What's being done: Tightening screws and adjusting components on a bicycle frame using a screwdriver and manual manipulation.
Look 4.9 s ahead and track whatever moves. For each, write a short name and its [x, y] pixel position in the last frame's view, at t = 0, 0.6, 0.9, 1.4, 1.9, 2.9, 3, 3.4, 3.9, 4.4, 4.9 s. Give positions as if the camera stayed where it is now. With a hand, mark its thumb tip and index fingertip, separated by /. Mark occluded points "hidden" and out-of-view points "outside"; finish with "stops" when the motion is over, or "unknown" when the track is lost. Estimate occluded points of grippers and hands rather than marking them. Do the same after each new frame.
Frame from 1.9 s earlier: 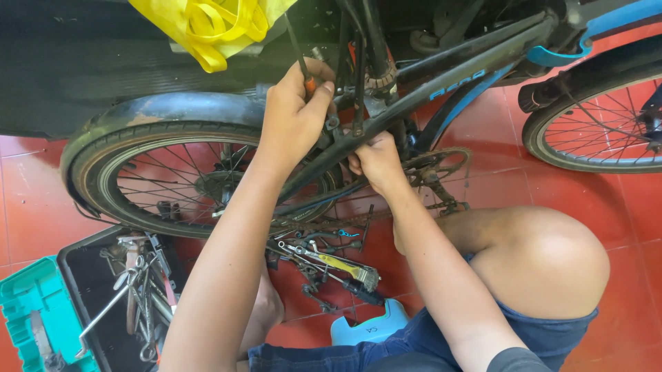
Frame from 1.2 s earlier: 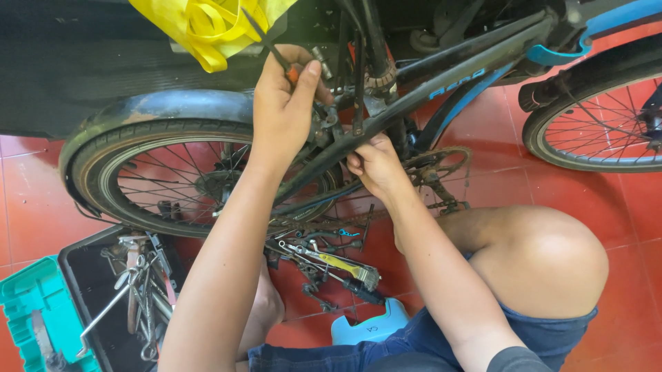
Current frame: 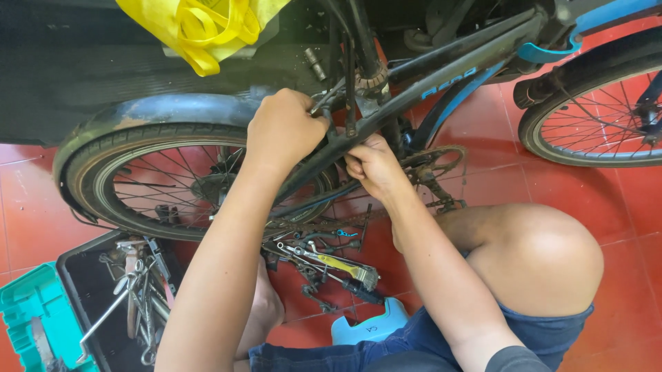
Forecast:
orange-handled screwdriver: [321, 103] [325, 104] [325, 103] [325, 103] [305, 86] [279, 270] [270, 281] [264, 294] [243, 311] [214, 305] [237, 309]
small metal nut: hidden hidden hidden hidden hidden hidden hidden [213, 282] [213, 282] [214, 277] [253, 283]
left hand: [317, 121]/[315, 122] [316, 118]/[314, 117] [318, 119]/[316, 125] [321, 116]/[319, 121] [289, 110]/[307, 112] [288, 258]/[294, 238] [279, 273]/[283, 251] [279, 294]/[273, 278] [250, 311]/[242, 295] [225, 292]/[202, 285] [245, 309]/[237, 296]
right hand: [344, 148]/[338, 139] [345, 146]/[342, 138] [344, 142]/[342, 139] [343, 143]/[342, 138] [381, 170]/[359, 174] [318, 226]/[308, 228] [303, 242]/[295, 245] [284, 273]/[281, 276] [272, 283]/[272, 280] [214, 281]/[211, 274] [251, 285]/[248, 281]

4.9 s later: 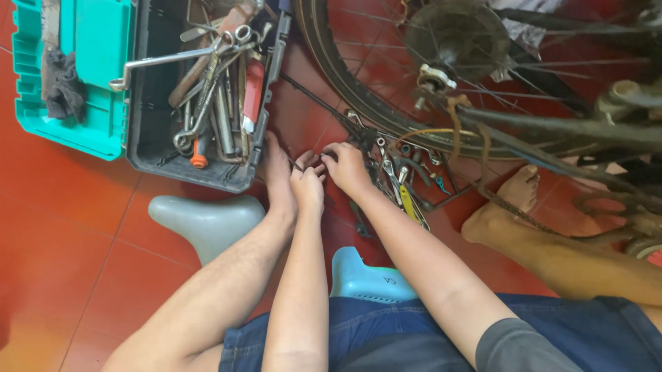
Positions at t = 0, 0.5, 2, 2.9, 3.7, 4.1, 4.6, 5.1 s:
orange-handled screwdriver: [298, 167] [312, 180] outside outside outside outside outside outside
small metal nut: [324, 154] [335, 163] hidden hidden hidden hidden hidden hidden
left hand: [308, 175]/[305, 155] [313, 173]/[314, 157] outside outside outside outside outside outside
right hand: [325, 156]/[323, 149] [353, 178]/[344, 154] outside outside outside outside outside outside

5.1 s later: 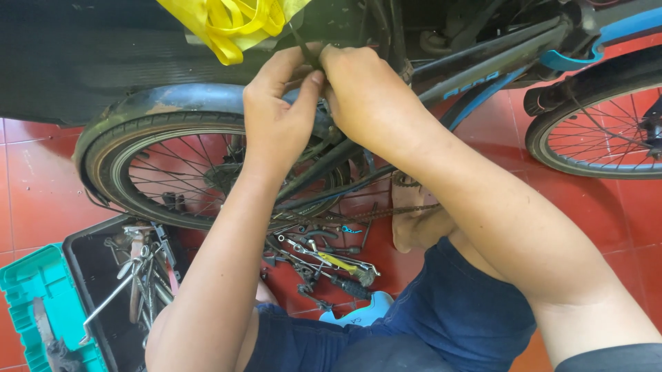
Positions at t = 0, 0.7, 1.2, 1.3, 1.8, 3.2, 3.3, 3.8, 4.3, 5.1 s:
orange-handled screwdriver: [312, 60] [311, 62] [300, 60] [304, 62] [300, 60] [305, 59] [301, 58] [351, 64] [368, 87] [368, 86]
left hand: [313, 73]/[317, 48] [311, 77]/[312, 60] [308, 71]/[304, 69] [312, 71]/[305, 69] [308, 70]/[305, 65] [307, 70]/[308, 45] [307, 66]/[309, 52] [345, 114]/[345, 103] [351, 105]/[349, 107] [350, 101]/[348, 102]
right hand: [329, 80]/[331, 81] [333, 83]/[328, 80] [314, 83]/[332, 75] [321, 82]/[331, 81] [309, 86]/[331, 78] [325, 85]/[333, 86] [317, 91]/[331, 82] [342, 89]/[351, 81] [366, 104]/[380, 100] [365, 105]/[383, 102]

